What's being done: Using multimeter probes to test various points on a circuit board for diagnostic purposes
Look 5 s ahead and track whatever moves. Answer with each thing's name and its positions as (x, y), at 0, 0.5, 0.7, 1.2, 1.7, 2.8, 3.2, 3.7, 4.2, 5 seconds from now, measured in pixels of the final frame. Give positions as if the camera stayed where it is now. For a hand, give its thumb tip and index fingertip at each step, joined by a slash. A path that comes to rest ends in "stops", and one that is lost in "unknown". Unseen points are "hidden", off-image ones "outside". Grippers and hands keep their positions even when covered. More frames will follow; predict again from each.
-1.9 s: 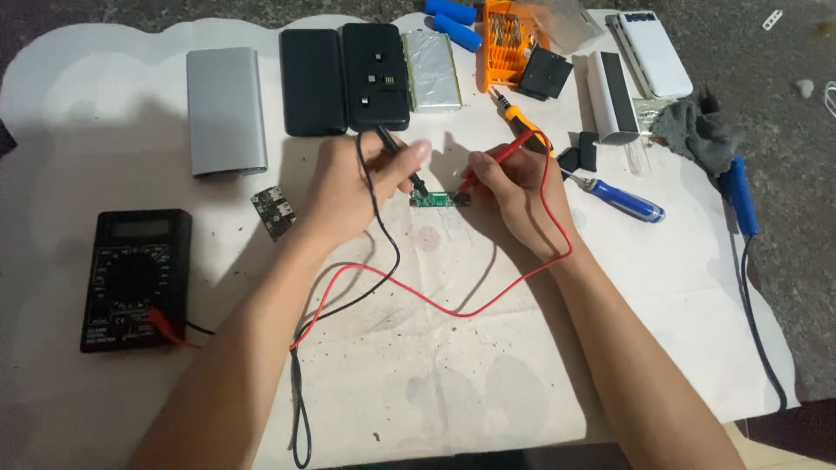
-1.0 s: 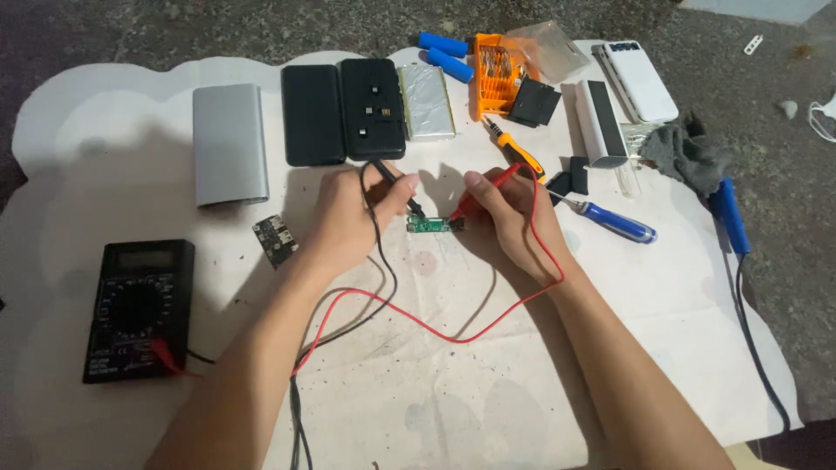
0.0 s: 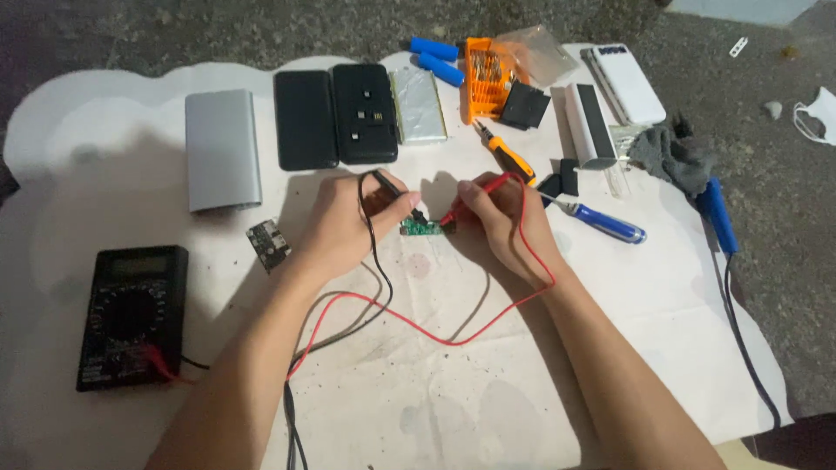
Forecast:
left hand: (410, 201)/(409, 197) (406, 195)/(405, 195) (405, 193)/(403, 194) (407, 196)/(404, 197) (405, 191)/(400, 190) (408, 197)/(406, 202) (405, 197)/(403, 203) (402, 199)/(402, 204) (402, 199)/(401, 203) (397, 191)/(396, 195)
right hand: (460, 189)/(456, 203) (468, 178)/(465, 203) (469, 176)/(465, 201) (475, 169)/(472, 193) (463, 176)/(462, 202) (454, 184)/(449, 206) (450, 185)/(443, 206) (444, 192)/(439, 210) (444, 192)/(438, 210) (438, 188)/(431, 206)

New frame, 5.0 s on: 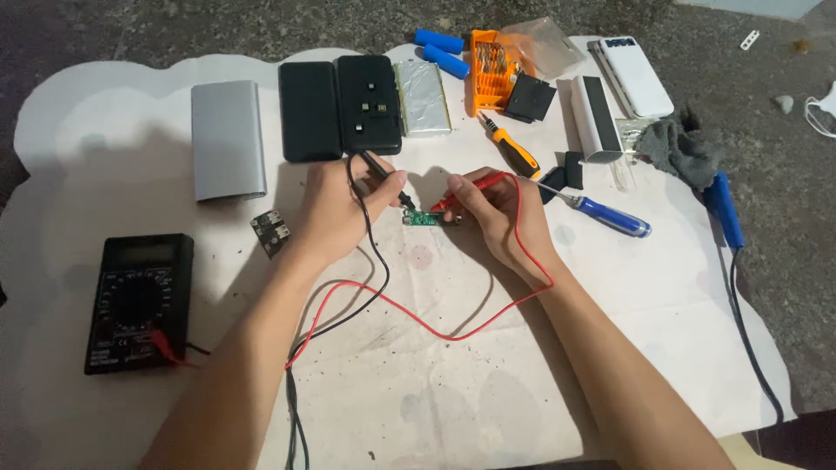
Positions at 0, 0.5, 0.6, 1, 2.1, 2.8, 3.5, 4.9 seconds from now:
black multimeter probe: (388, 180) (388, 182) (382, 177) (382, 180) (405, 188) (382, 177) stops
red multimeter probe: (469, 191) (467, 192) (470, 192) (486, 186) (480, 190) stops
left hand: (400, 181)/(399, 186) (401, 181)/(398, 186) (396, 176)/(394, 181) (393, 175)/(390, 179) (424, 192)/(417, 197) (394, 171)/(392, 179) stops
right hand: (440, 179)/(434, 196) (444, 178)/(438, 201) (445, 178)/(439, 197) (468, 174)/(469, 198) (458, 183)/(462, 200) (460, 179)/(465, 200) (457, 181)/(460, 199) (460, 175)/(456, 196)

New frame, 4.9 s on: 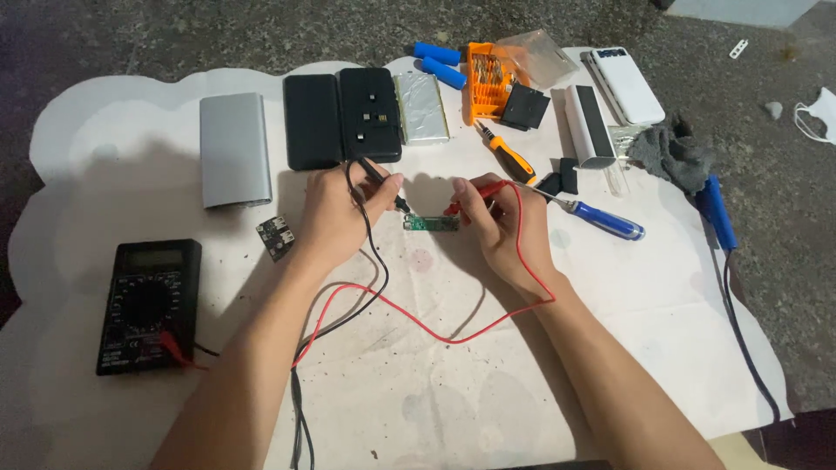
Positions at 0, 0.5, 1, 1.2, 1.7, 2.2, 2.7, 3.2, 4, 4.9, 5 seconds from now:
left hand: (398, 181)/(394, 189) (397, 181)/(393, 188) (411, 193)/(405, 197) (412, 191)/(406, 199) (412, 188)/(404, 194) (401, 182)/(397, 190) (391, 173)/(387, 182) (397, 183)/(392, 191) (402, 185)/(395, 191) (400, 179)/(396, 193) (400, 178)/(397, 194)
right hand: (457, 180)/(454, 201) (443, 196)/(447, 211) (444, 194)/(445, 208) (444, 195)/(444, 209) (460, 182)/(462, 205) (459, 183)/(462, 209) (462, 182)/(464, 204) (466, 183)/(466, 205) (469, 176)/(469, 203) (468, 176)/(467, 199) (462, 179)/(464, 202)

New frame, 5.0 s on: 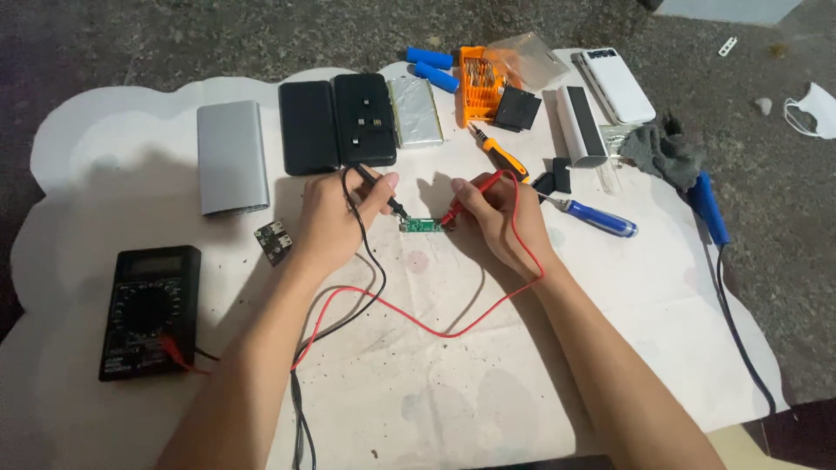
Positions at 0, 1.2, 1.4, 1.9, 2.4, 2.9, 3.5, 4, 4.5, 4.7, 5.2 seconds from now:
right hand: (455, 181)/(458, 203) (455, 179)/(459, 200) (461, 171)/(462, 196) (456, 171)/(456, 204) (452, 180)/(458, 211) (465, 173)/(456, 199) (444, 191)/(451, 210) stops

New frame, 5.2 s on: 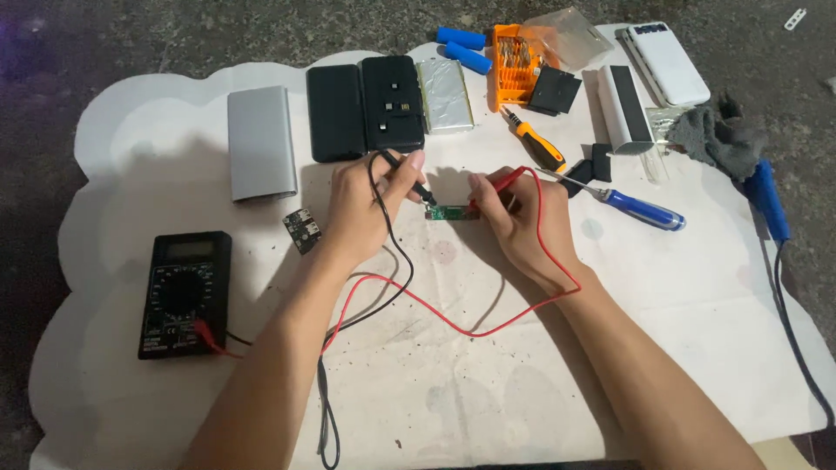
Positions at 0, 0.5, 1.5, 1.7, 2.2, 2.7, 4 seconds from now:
right hand: (473, 181)/(478, 199) (475, 184)/(478, 199) (482, 175)/(483, 197) (476, 183)/(477, 205) (473, 185)/(474, 212) (482, 169)/(484, 197) (478, 166)/(474, 178)

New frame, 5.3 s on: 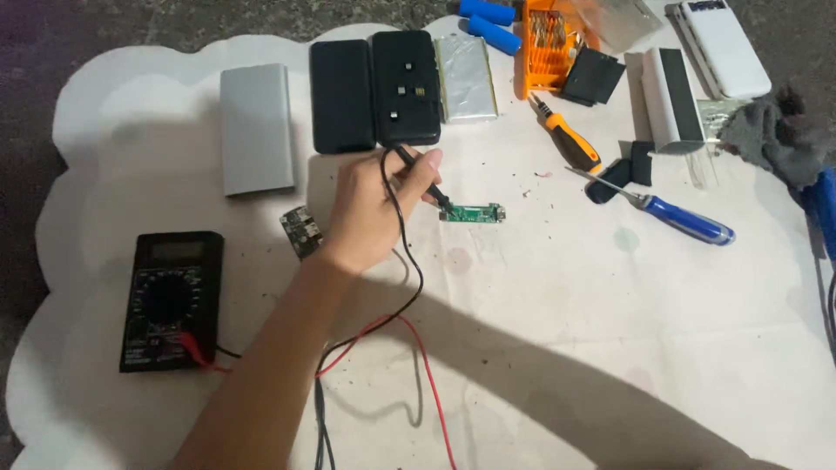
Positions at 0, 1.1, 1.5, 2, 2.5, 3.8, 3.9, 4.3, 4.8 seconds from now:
black multimeter probe: (423, 176) (436, 196) (438, 191) (437, 192) (436, 192) (436, 195) (437, 194) (426, 188) (441, 211)
red multimeter probe: hidden (515, 184) (518, 189) (532, 186) (524, 195) (527, 210) (531, 210) (541, 210) (520, 216)
small green circuit board: (472, 213) (472, 213) (472, 213) (472, 213) (472, 213) (471, 230) (473, 227) (471, 255) (472, 254)
left hand: (441, 160)/(439, 185) (472, 200)/(463, 198) (475, 201)/(468, 202) (443, 161)/(461, 198) (453, 170)/(450, 177) (456, 172)/(451, 195) (453, 170)/(449, 195) (443, 158)/(446, 191) (462, 184)/(453, 223)

